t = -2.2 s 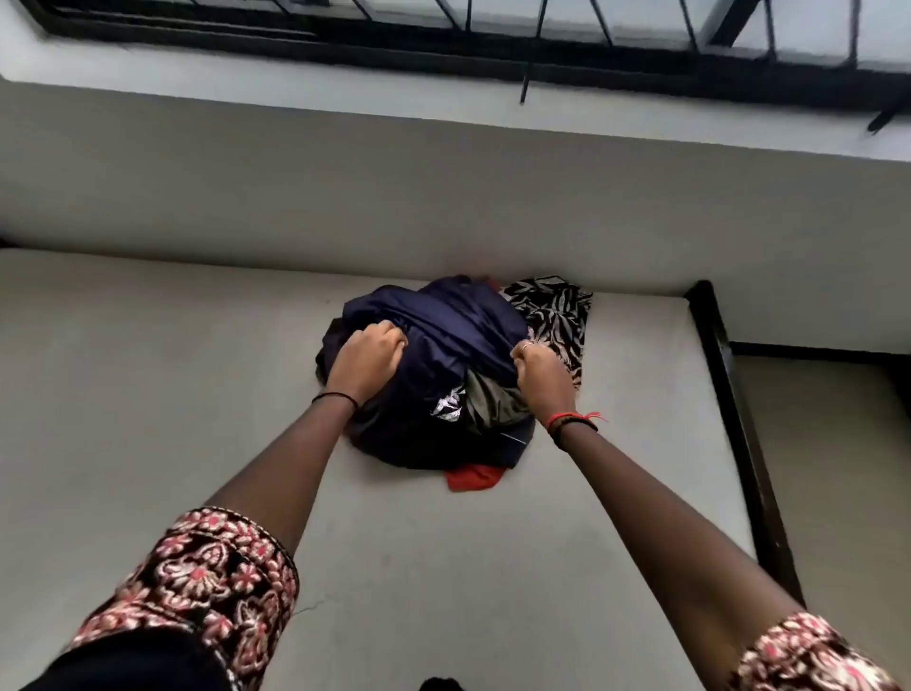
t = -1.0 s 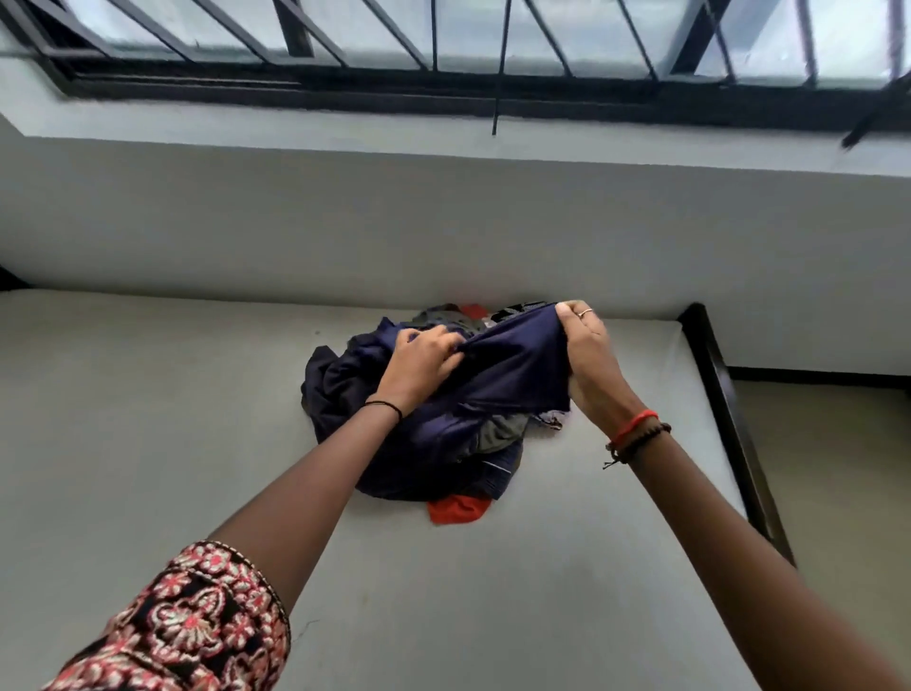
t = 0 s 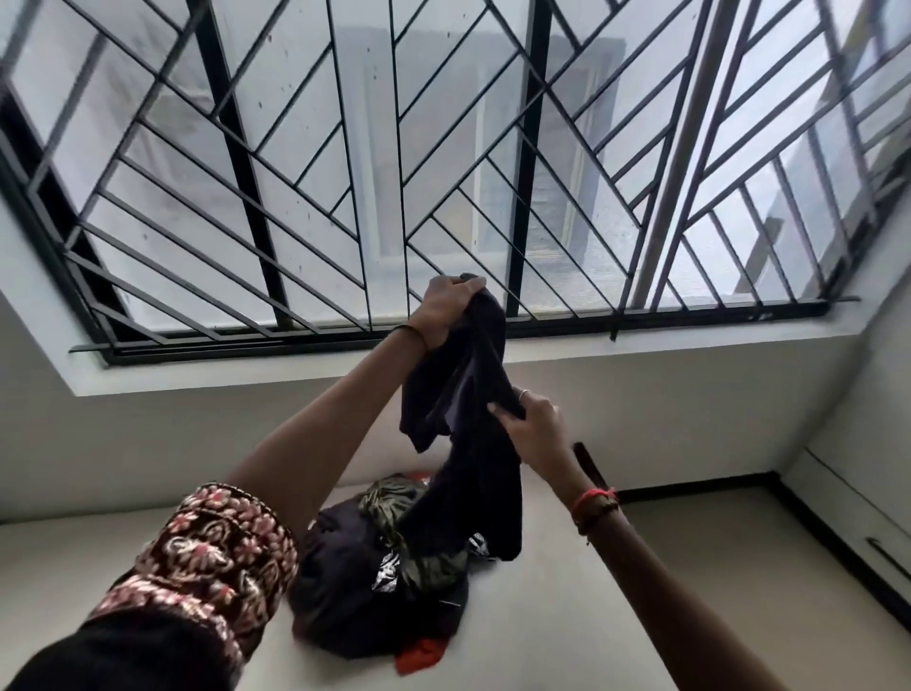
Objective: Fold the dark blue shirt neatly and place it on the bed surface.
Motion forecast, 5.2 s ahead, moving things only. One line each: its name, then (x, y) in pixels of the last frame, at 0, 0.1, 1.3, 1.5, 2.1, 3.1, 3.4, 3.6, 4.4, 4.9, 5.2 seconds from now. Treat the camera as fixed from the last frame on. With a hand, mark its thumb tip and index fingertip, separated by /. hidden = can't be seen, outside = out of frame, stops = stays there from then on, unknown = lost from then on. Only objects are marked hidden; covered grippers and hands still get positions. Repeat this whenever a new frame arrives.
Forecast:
dark blue shirt: (474, 413) (481, 406) (517, 393) (513, 389) (507, 443) (590, 416) (548, 419) (516, 436) (528, 449) (543, 449) (543, 427)
left hand: (486, 280)/(483, 296) (478, 276)/(476, 289) (504, 286)/(508, 298) (494, 263)/(501, 272) (402, 255)/(409, 250) (511, 371)/(513, 373) (499, 306)/(508, 306) (522, 299)/(531, 300) (477, 399)/(482, 399) (457, 327)/(469, 318) (469, 286)/(474, 286)
right hand: (487, 406)/(490, 393) (505, 392)/(503, 409) (574, 284)/(590, 310) (570, 270)/(565, 301) (614, 378)/(603, 376) (649, 271)/(640, 270) (652, 333)/(645, 333) (601, 340)/(607, 358) (574, 275)/(567, 282) (648, 322)/(631, 307) (653, 293)/(651, 292)

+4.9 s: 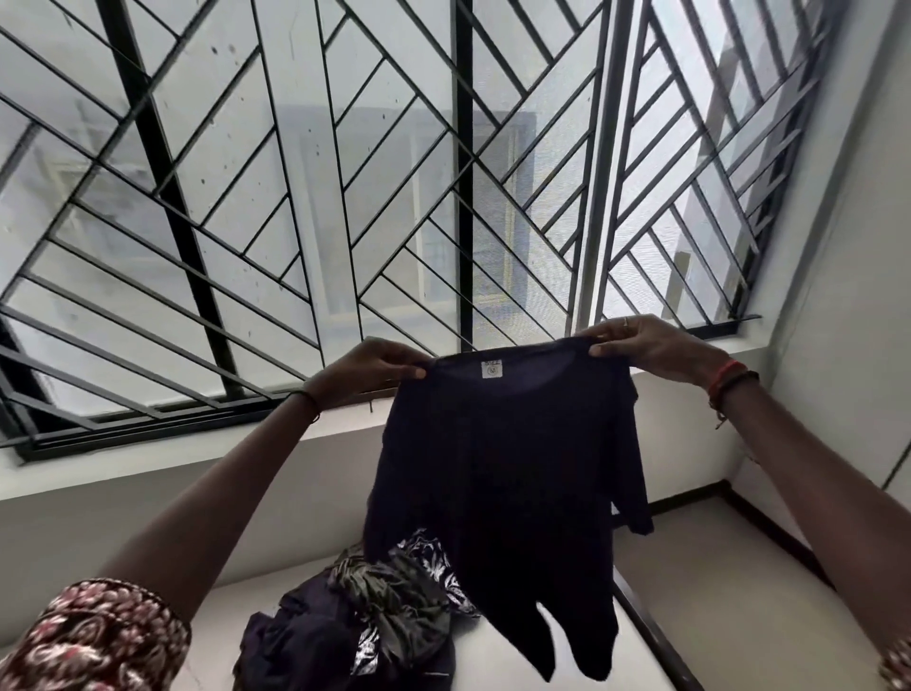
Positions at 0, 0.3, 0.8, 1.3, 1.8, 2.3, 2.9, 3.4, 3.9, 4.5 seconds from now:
dark blue shirt: (515, 484) (513, 463) (503, 459) (510, 467) (502, 518) (487, 498) (481, 500) (468, 487) (464, 465) (454, 445)
left hand: (420, 376)/(430, 367) (428, 337)/(433, 337) (413, 291)/(422, 300) (411, 304)/(429, 313) (476, 370)/(480, 375) (472, 360)/(475, 360) (487, 340)/(479, 344) (489, 334)/(494, 333) (467, 312)/(470, 309) (451, 305)/(451, 301)
right hand: (591, 354)/(575, 343) (592, 329)/(590, 328) (580, 333)/(573, 325) (601, 336)/(581, 310) (507, 365)/(516, 366) (485, 362)/(489, 362) (490, 341)/(481, 336) (502, 390)/(498, 392) (516, 395)/(515, 386) (547, 432)/(521, 404)

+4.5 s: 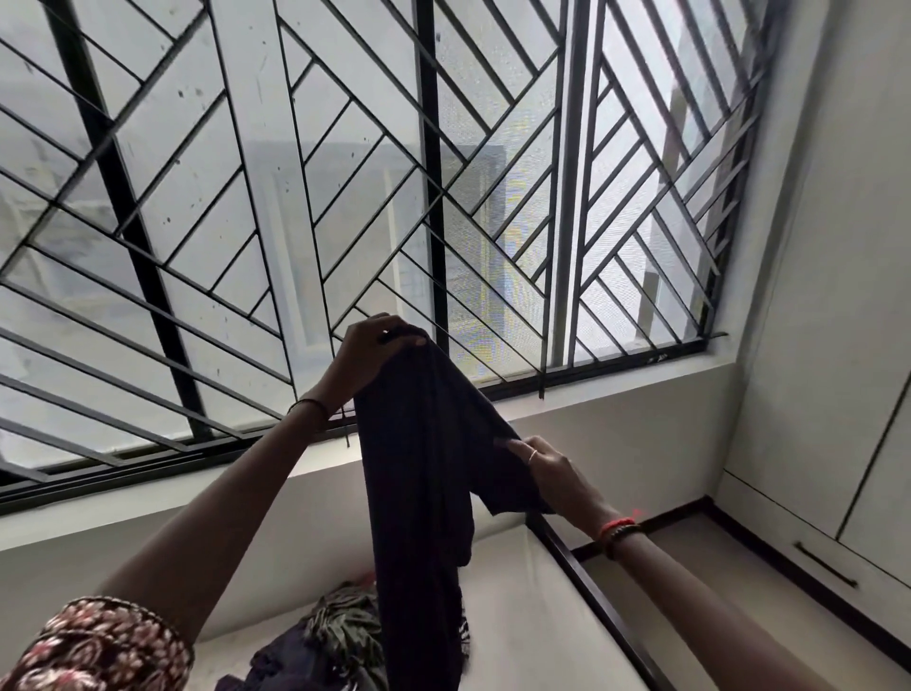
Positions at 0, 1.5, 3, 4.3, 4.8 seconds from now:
dark blue shirt: (427, 484) (416, 479) (537, 619) outside outside
left hand: (419, 340)/(419, 336) (399, 317)/(390, 320) (458, 496)/(447, 505) outside outside
right hand: (522, 465)/(494, 437) (495, 501)/(501, 509) (642, 528)/(638, 517) outside outside

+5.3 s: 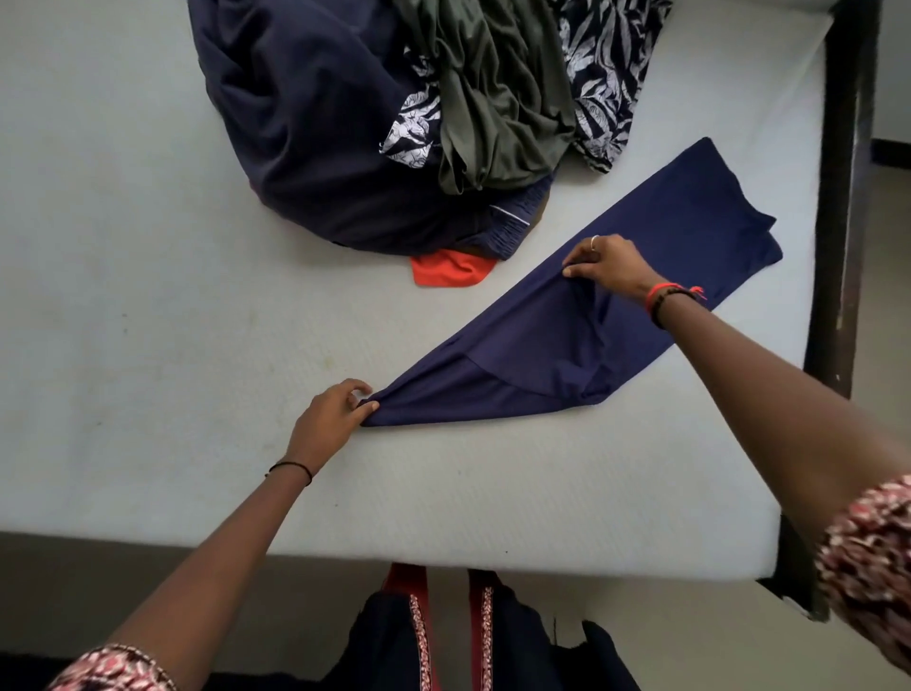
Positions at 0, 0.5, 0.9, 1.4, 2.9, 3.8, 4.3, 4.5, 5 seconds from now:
dark blue shirt: (587, 306) (578, 303) (592, 310) (560, 350) (591, 333) (585, 352) (588, 347) (588, 346) (562, 384)
left hand: (375, 401)/(369, 396) (373, 413)/(360, 411) (385, 437)/(371, 431) (452, 384)/(456, 415) (465, 380)/(526, 375) (501, 380)/(484, 398) (472, 419)/(515, 383) (485, 387)/(531, 371) (465, 439)/(498, 405)
right hand: (568, 271)/(567, 268) (433, 426)/(448, 367) (404, 454)/(406, 427) (388, 508)/(383, 469) (478, 450)/(482, 419) (570, 384)/(544, 373) (505, 453)/(534, 393) (531, 453)/(546, 405) (520, 489)/(530, 436)

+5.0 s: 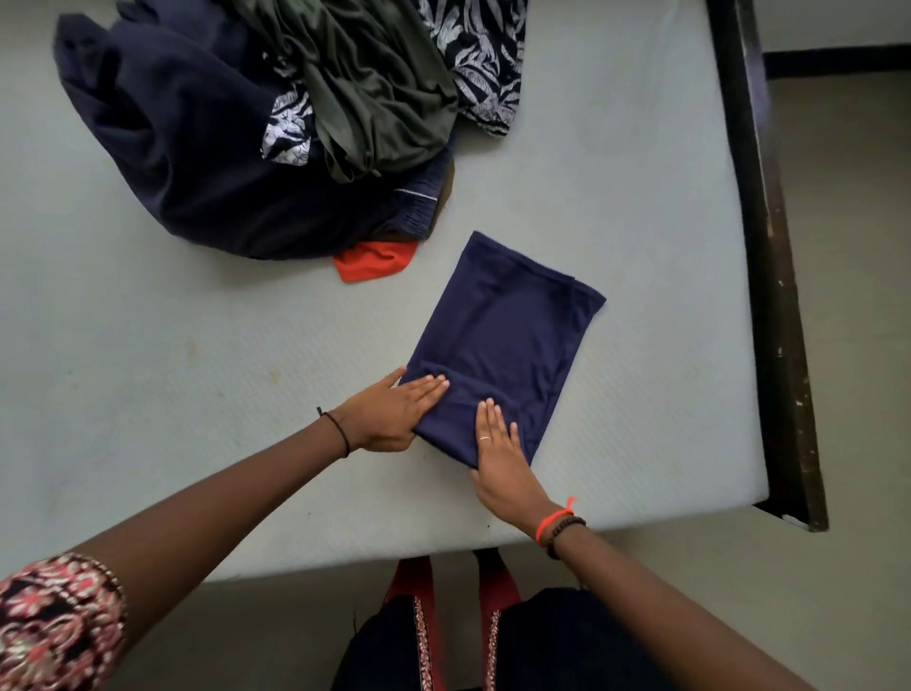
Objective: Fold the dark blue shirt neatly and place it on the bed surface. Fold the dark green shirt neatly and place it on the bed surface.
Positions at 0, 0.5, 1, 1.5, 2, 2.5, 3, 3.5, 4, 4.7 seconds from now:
dark blue shirt: (501, 346) (505, 347) (505, 338) (504, 335) (539, 341) (637, 271) (663, 197) (663, 200) (669, 213) (669, 213)
dark green shirt: (367, 83) (367, 83) (367, 83) (367, 83) (367, 83) (367, 83) (367, 83) (367, 83) (367, 83) (325, 27)
left hand: (414, 419)/(444, 381) (454, 306)/(444, 312) (431, 344)/(441, 371) (489, 336)/(475, 329) (529, 325)/(532, 310) (638, 232)/(639, 231) (650, 230)/(615, 216) (630, 261)/(605, 249) (538, 234)/(549, 237) (343, 158)/(348, 105)
right hand: (481, 458)/(483, 404) (560, 339)/(554, 327) (543, 301)/(561, 287) (522, 312)/(549, 302) (575, 324)/(554, 340) (688, 272)/(672, 258) (702, 231)/(706, 227) (717, 261)/(732, 267) (646, 259)/(645, 256) (379, 169)/(377, 122)

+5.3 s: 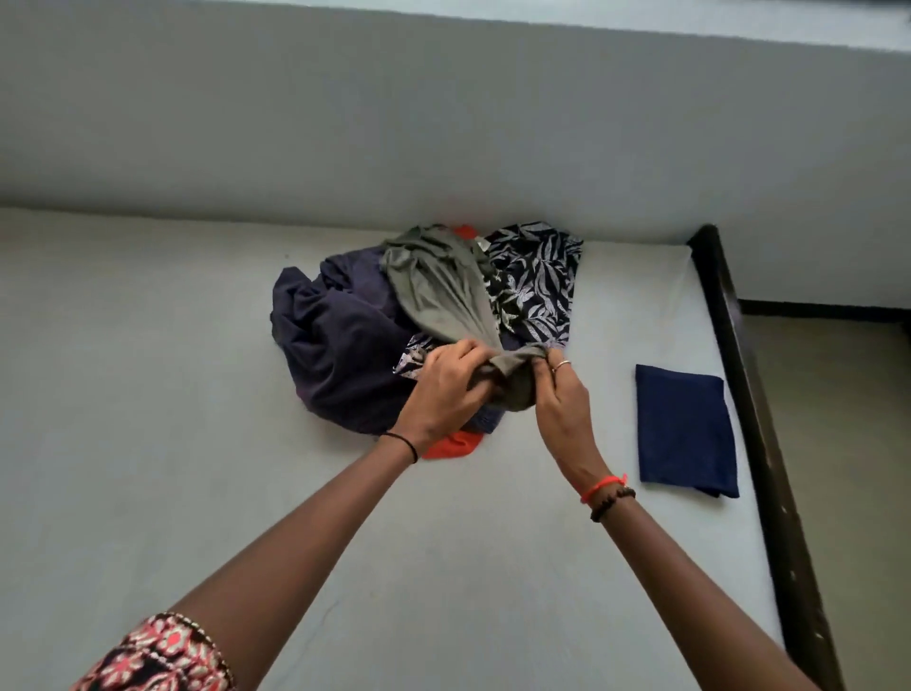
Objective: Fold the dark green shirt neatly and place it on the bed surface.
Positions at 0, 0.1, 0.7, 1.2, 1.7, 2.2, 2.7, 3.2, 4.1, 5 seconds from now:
dark green shirt: (458, 311) (464, 302) (796, 291) outside outside (757, 128) outside outside outside outside
left hand: (491, 376)/(498, 357) (533, 375)/(533, 334) unknown
right hand: (538, 360)/(525, 363) (557, 342)/(540, 348) unknown

